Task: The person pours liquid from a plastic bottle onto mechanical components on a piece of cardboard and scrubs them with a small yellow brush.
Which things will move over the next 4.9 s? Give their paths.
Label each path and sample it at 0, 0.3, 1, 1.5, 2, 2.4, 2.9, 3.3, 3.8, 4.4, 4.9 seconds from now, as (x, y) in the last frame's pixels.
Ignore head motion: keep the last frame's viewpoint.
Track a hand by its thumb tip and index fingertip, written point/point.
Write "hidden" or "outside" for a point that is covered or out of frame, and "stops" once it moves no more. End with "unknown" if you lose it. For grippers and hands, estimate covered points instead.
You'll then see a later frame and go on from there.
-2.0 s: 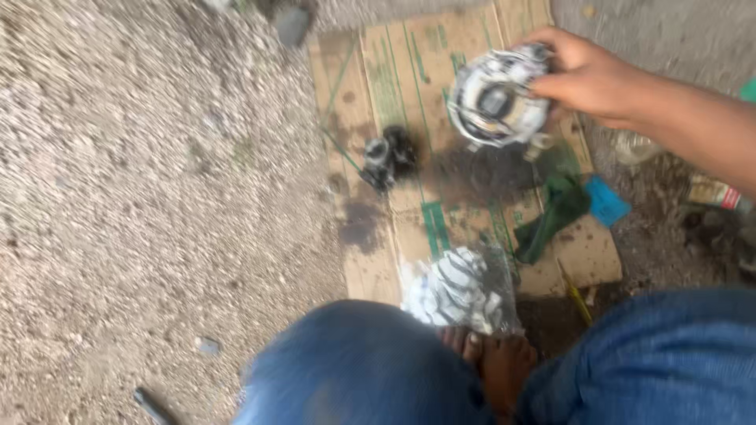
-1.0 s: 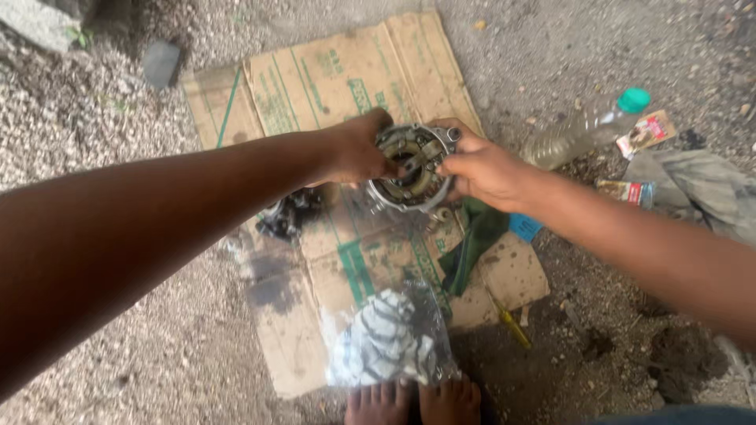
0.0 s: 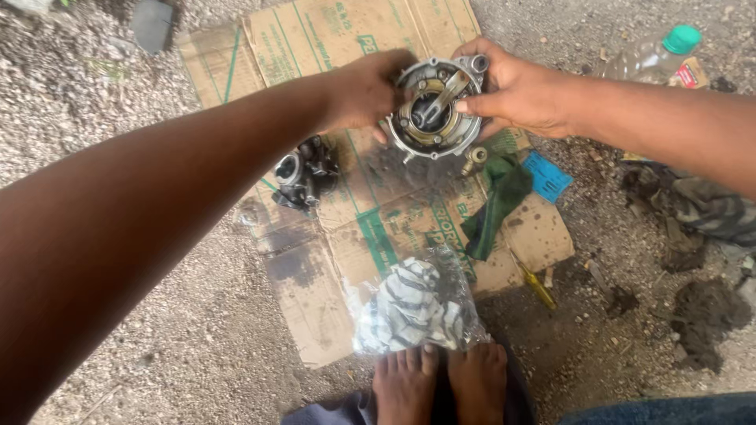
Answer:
round silver metal engine housing: (433, 109) (451, 83) (456, 87) (435, 119) (440, 134) (436, 143) (441, 142) (446, 168) (440, 115) (436, 92) (447, 80)
left hand: (417, 92)/(425, 81) (441, 42)/(430, 56) (439, 41)/(421, 51) (429, 73)/(409, 70) (433, 99)/(415, 88) (416, 118)/(418, 92) (421, 121)/(429, 83) (421, 148)/(416, 122) (411, 103)/(403, 70) (413, 76)/(402, 54) (422, 87)/(414, 70)
right hand: (460, 105)/(454, 63) (458, 67)/(455, 37) (483, 59)/(478, 54) (472, 103)/(459, 73) (476, 117)/(461, 85) (471, 125)/(478, 106) (481, 124)/(463, 92) (483, 158)/(461, 107) (469, 96)/(462, 64) (469, 78)/(471, 51) (480, 55)/(503, 60)

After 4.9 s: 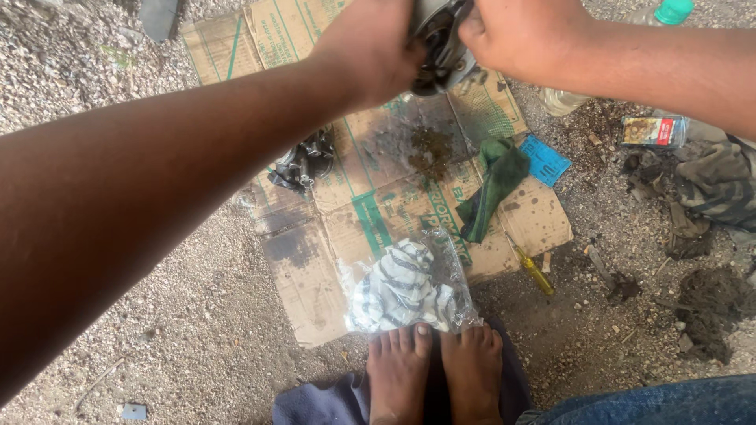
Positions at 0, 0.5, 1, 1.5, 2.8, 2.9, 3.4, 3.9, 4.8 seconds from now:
round silver metal engine housing: (439, 45) (437, 43) (433, 36) (445, 19) (429, 66) (429, 68) (423, 68) (425, 56) (426, 51)
left hand: (414, 50)/(406, 34) (409, 67)/(400, 29) (408, 77)/(404, 27) (392, 63)/(407, 30) (413, 76)/(398, 48) (412, 74)/(400, 43) (407, 57)/(398, 44) (408, 43)/(395, 30) (414, 41)/(400, 31)
right hand: (473, 20)/(497, 25) (465, 25)/(478, 8) (469, 30)/(479, 16) (476, 30)/(484, 7) (457, 81)/(449, 16) (452, 79)/(448, 30) (449, 92)/(443, 45) (444, 76)/(435, 27) (456, 59)/(442, 25)

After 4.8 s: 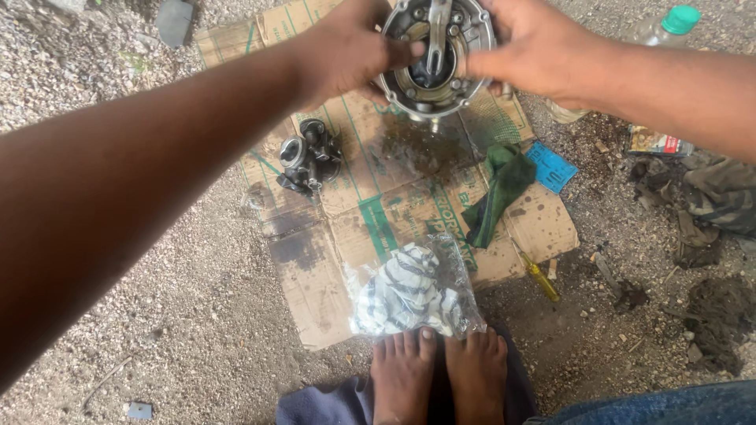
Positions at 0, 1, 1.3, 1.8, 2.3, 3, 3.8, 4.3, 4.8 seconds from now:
round silver metal engine housing: (435, 57) outside outside outside outside outside outside outside outside
left hand: (423, 45)/(411, 38) outside outside outside outside outside outside (425, 13)/outside (421, 1)/outside
right hand: (464, 64)/(450, 33) outside outside (450, 3)/outside outside outside (461, 32)/outside (460, 25)/outside (457, 6)/outside

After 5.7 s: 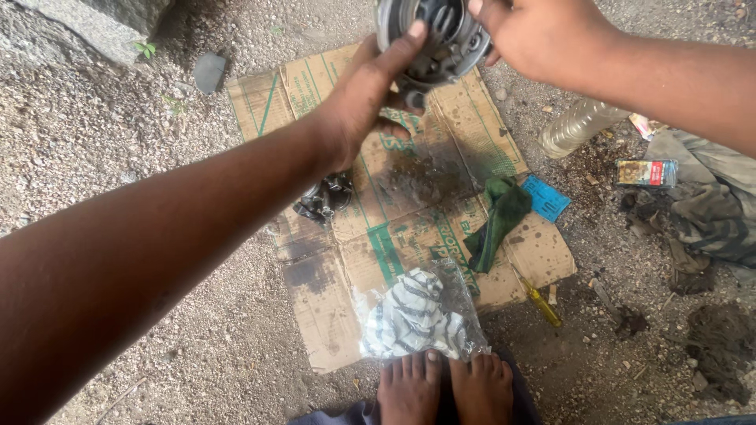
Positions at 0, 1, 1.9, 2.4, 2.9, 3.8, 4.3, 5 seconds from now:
round silver metal engine housing: (433, 29) (426, 37) (431, 43) (441, 93) (443, 102) (438, 69) (440, 68) (410, 144)
left hand: (421, 41)/(405, 48) (408, 29)/(412, 51) (410, 40)/(409, 69) (431, 79)/(421, 102) (435, 89)/(414, 101) (427, 54)/(402, 63) (426, 54)/(402, 64) (397, 129)/(397, 139)
right hand: (470, 5)/(472, 15) (441, 59)/(442, 23) (456, 70)/(452, 21) (455, 61)/(465, 50) (460, 76)/(454, 40) (461, 47)/(447, 17) (459, 41)/(458, 19) (575, 163)/(611, 121)

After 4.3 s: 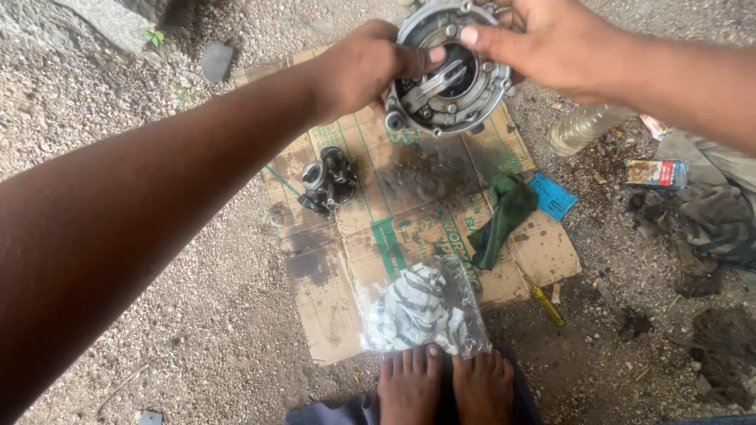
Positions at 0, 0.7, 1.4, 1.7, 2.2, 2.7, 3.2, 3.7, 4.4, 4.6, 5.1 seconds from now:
round silver metal engine housing: (449, 68) (415, 145) (414, 169) (417, 167) (418, 167) (418, 168) (420, 168) (414, 162) stops
clear plastic bottle with green cap: (605, 117) (605, 117) (494, 219) (474, 216) (477, 212) (483, 214) (482, 213) (481, 195) (477, 182) stops
left hand: (437, 55)/(411, 64) (403, 129)/(402, 138) (405, 160)/(402, 155) (408, 159)/(408, 154) (410, 158)/(409, 154) (410, 158)/(409, 159) (414, 159)/(402, 160) (434, 174)/(421, 144) (432, 177)/(423, 148) (438, 177)/(418, 145) (441, 176)/(422, 140)
right hand: (469, 42)/(468, 21) (578, 167)/(613, 126) (503, 224)/(494, 190) (484, 231)/(484, 192) (483, 225)/(487, 191) (490, 222)/(492, 193) (488, 224)/(487, 193) (482, 216)/(488, 173) (475, 206)/(476, 159) stops

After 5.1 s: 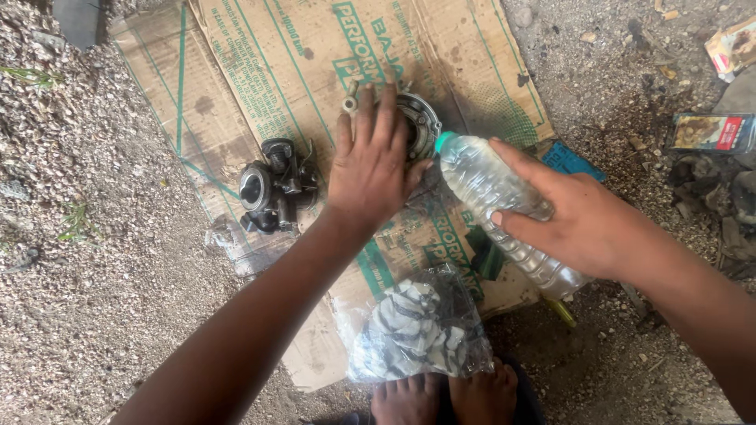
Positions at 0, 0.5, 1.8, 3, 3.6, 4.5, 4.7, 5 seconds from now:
clear plastic bottle with green cap: (508, 214) (509, 208) (511, 173) (499, 150) (538, 106) (442, 23) (452, 30) (450, 42)
left hand: (433, 156)/(403, 101) (427, 161)/(418, 124) (418, 172)/(414, 152) (471, 163)/(454, 111) (467, 153)/(441, 122) (351, 194)/(365, 113) (347, 197)/(361, 126) (352, 202)/(361, 124)
right hand: (485, 215)/(489, 134) (505, 221)/(513, 150) (501, 199)/(462, 133) (508, 200)/(492, 120) (587, 96)/(518, 70) outside (453, 11)/outside (463, 9)/outside

